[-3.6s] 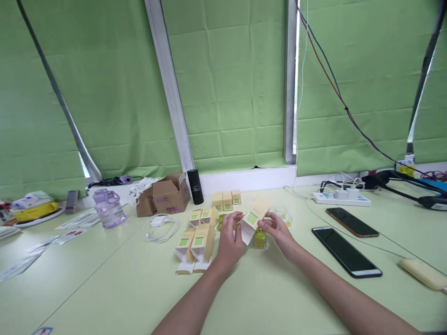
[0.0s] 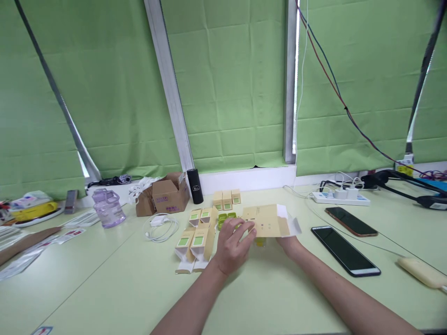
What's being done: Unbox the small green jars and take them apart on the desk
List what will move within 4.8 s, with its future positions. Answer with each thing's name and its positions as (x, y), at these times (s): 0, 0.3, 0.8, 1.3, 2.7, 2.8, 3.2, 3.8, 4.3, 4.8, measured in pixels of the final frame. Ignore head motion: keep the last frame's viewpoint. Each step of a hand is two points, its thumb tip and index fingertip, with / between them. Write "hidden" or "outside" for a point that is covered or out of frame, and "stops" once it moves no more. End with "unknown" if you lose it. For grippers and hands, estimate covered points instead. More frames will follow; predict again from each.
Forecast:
yellow carton with green label: (267, 221) (251, 217) (237, 208) (239, 207) (263, 197) stops
clear plastic outer jar shell: (260, 243) (260, 243) (260, 243) (260, 243) (260, 243) (260, 243) (260, 243) (258, 238) (249, 224) (253, 222)
small green jar body: (260, 241) (260, 241) (260, 241) (260, 241) (260, 241) (260, 241) (260, 241) (258, 235) (248, 223) (253, 221)
left hand: (250, 234)/(259, 233) (235, 221)/(237, 224) (227, 214)/(226, 221) (236, 216)/(234, 219) (245, 221)/(241, 221) (245, 221)/(241, 220) (245, 225)/(244, 221) (257, 245)/(260, 230) (247, 226)/(243, 216) (245, 224)/(246, 217)
right hand: (265, 215)/(260, 215) (255, 223)/(256, 217) (247, 241)/(243, 231) (256, 223)/(254, 225) (275, 203)/(273, 203) (275, 203)/(275, 204) (278, 198)/(276, 199) (262, 218)/(262, 215) (253, 227)/(255, 218) (261, 220)/(254, 224)

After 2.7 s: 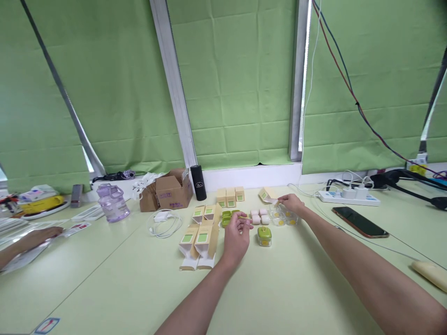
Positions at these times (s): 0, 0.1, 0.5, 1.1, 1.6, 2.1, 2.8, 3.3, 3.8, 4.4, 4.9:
clear plastic outer jar shell: (265, 238) (265, 238) (265, 238) (265, 237) (255, 222) (261, 220) (259, 221) (258, 223) stops
small green jar body: (265, 235) (265, 235) (265, 235) (265, 234) (255, 221) (260, 219) (259, 221) (257, 223) (255, 226) (254, 228) (253, 223)
left hand: (251, 219)/(247, 219) (251, 219)/(247, 218) (251, 224)/(250, 219) (263, 244)/(266, 228) (253, 225)/(249, 214) (251, 222)/(252, 215) (249, 223)/(250, 217) (248, 220)/(248, 215) (249, 221)/(249, 222) (248, 223)/(249, 226) (247, 219)/(247, 222)
right hand: (280, 201)/(278, 201) (280, 201)/(279, 202) (284, 196)/(282, 197) (268, 216)/(268, 214) (260, 225)/(260, 216) (268, 218)/(260, 222) (266, 223)/(259, 219) (260, 231)/(263, 214) (257, 237)/(258, 217) stops

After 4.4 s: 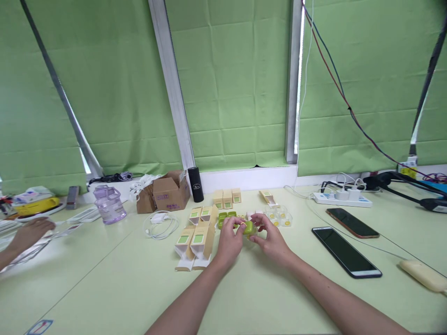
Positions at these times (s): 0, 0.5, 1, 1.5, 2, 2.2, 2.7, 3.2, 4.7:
clear plastic outer jar shell: (251, 229) (250, 226) (261, 224) (289, 225) (290, 227) stops
small green jar body: (248, 228) (247, 223) (234, 219) (235, 219) (235, 220) (235, 219) (236, 221) (240, 224) (245, 229)
left hand: (243, 224)/(244, 227) (242, 220)/(241, 223) (231, 212)/(229, 217) (232, 212)/(230, 218) (233, 213)/(231, 219) (234, 214)/(231, 220) (234, 218)/(233, 222) (238, 225)/(235, 220) (245, 220)/(243, 218)
right hand: (251, 236)/(251, 218) (253, 235)/(252, 217) (264, 227)/(261, 228) (299, 228)/(294, 227) (302, 232)/(296, 230) (304, 231)/(296, 225) (260, 224)/(247, 215) (251, 227)/(238, 219) (247, 232)/(246, 218)

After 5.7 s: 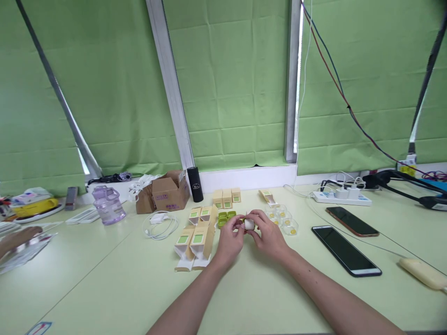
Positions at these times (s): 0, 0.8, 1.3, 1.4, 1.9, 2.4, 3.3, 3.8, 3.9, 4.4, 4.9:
small green jar body: (244, 226) (242, 225) (243, 224) (243, 222) (243, 220) (243, 220) (239, 217) stops
white inner jar cup: (249, 223) (247, 223) (249, 222) (250, 221) (250, 218) (250, 218) (261, 210) (261, 213) (261, 213) (261, 219) (262, 226)
left hand: (246, 223)/(246, 217) (244, 221)/(246, 218) (245, 223)/(244, 216) (247, 225)/(245, 215) (248, 223)/(244, 216) (247, 222)/(243, 217) (242, 219)/(236, 210) stops
right hand: (252, 229)/(244, 218) (251, 228)/(241, 219) (248, 226)/(245, 218) (248, 224)/(246, 217) (248, 221)/(248, 217) (250, 219)/(249, 216) (265, 207)/(259, 210) (258, 217)/(259, 208) (257, 218)/(260, 207) (267, 224)/(261, 216) (271, 231)/(263, 229)

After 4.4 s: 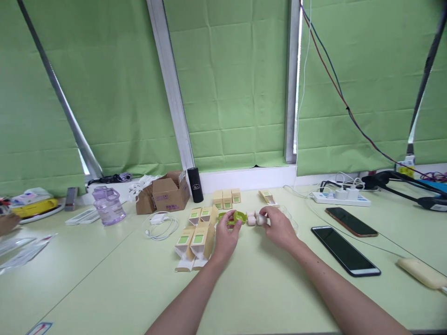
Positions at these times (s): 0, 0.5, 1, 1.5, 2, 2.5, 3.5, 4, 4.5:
small green jar body: (240, 217) (240, 217) (240, 217) (240, 217) (242, 217) (246, 217) (251, 220) stops
left hand: (241, 219)/(237, 211) (241, 219)/(237, 211) (241, 219)/(237, 211) (242, 220)/(237, 212) (244, 222)/(237, 212) (249, 223)/(241, 216) (246, 219)/(243, 218) stops
right hand: (268, 225)/(261, 216) (271, 231)/(263, 229) (274, 230)/(265, 230) (271, 224)/(261, 221) (254, 229)/(249, 221) (251, 229)/(250, 214) (252, 227)/(251, 214) (250, 230)/(249, 216) (250, 230)/(247, 217)

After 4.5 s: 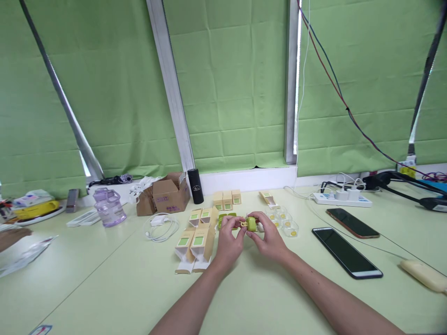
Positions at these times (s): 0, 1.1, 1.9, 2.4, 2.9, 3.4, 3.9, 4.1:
right hand: (250, 231)/(247, 218) (250, 235)/(245, 220) (251, 226)/(246, 213) (255, 232)/(246, 217) (254, 228)/(247, 221) (255, 226)/(248, 227) (257, 226)/(250, 229) (257, 225)/(251, 230)

